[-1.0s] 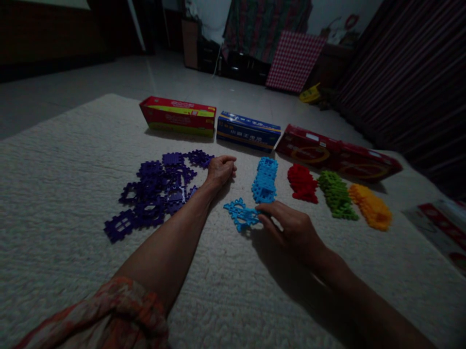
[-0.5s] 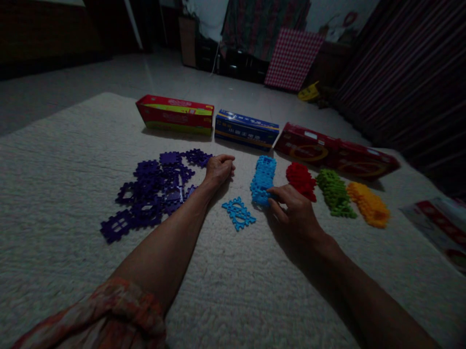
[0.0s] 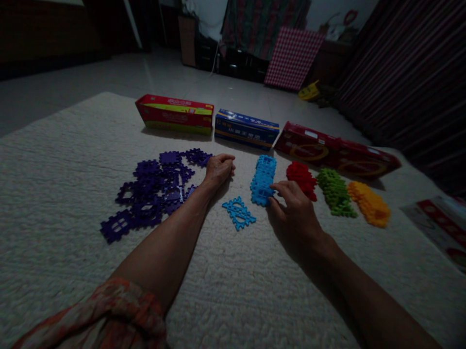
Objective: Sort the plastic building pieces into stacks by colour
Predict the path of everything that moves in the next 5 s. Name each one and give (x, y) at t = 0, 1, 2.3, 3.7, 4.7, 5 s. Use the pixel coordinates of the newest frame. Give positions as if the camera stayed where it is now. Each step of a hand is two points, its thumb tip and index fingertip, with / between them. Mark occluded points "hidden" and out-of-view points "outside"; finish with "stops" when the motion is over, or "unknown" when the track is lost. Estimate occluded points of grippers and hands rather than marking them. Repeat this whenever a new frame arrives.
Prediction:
right hand: (273, 198)/(267, 187) (239, 230)/(236, 228) (257, 217)/(252, 214) (250, 221)/(242, 216) (250, 228)/(241, 198) (248, 220)/(248, 218)

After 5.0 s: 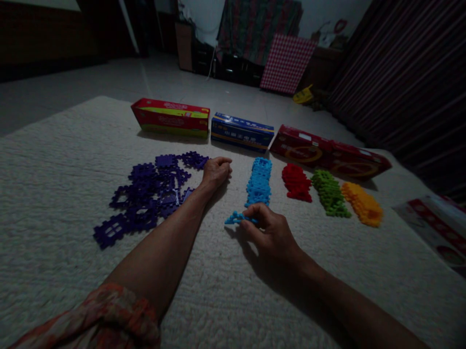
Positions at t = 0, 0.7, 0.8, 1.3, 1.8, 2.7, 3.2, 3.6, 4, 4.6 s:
light blue lattice building piece: (239, 219) (244, 218) (251, 212) (258, 205) (261, 209) stops
pile of purple building pieces: (151, 191) (151, 191) (151, 191) (151, 191) (151, 191) (154, 193) (166, 194) (184, 190) (176, 197) (196, 195)
left hand: (229, 168)/(232, 161) (229, 167)/(233, 162) (229, 167)/(233, 162) (229, 167)/(233, 161) (228, 167)/(234, 164) (141, 164)/(141, 157) (162, 168)/(166, 164) (187, 165)/(193, 162) (141, 185)/(150, 184) (184, 172)/(191, 176)
right hand: (244, 222)/(244, 220) (252, 218)/(248, 214) (259, 213)/(255, 211) (266, 209)/(264, 202) (245, 223)/(243, 229) (181, 222)/(186, 192) (196, 208)/(193, 194) (220, 197)/(213, 185) (214, 206)/(205, 190) (216, 197)/(210, 187)

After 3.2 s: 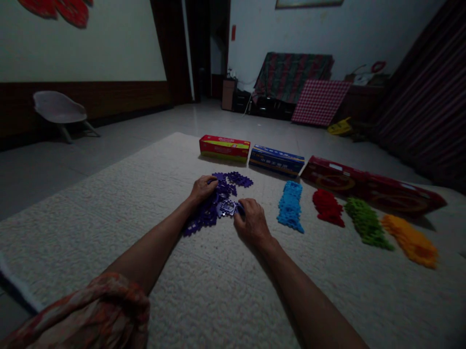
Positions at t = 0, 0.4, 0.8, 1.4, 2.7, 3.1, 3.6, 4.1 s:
pile of purple building pieces: (219, 199) (232, 197) (226, 202) (241, 202) (241, 206) (241, 213) stops
left hand: (215, 182)/(217, 179) (233, 181)/(237, 180) (203, 191)/(206, 192) (232, 185)/(235, 189) (250, 174)/(250, 174) (249, 186)/(255, 183) (245, 174)/(246, 176) (242, 173)/(243, 174)
right hand: (238, 213)/(236, 203) (256, 208)/(251, 198) (251, 214)/(245, 201) (254, 207)/(249, 199) (249, 209)/(246, 200) (255, 198)/(259, 194) (275, 199)/(268, 191) (260, 203)/(255, 198)

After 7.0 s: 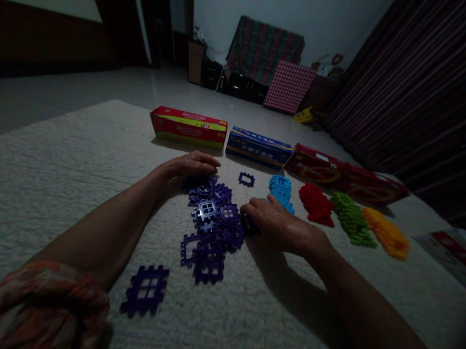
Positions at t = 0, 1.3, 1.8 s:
purple square piece with cutout: (249, 224) (249, 198) (249, 177)
right hand: (256, 232)/(246, 222) (256, 204)/(249, 186) (254, 185)/(249, 175)

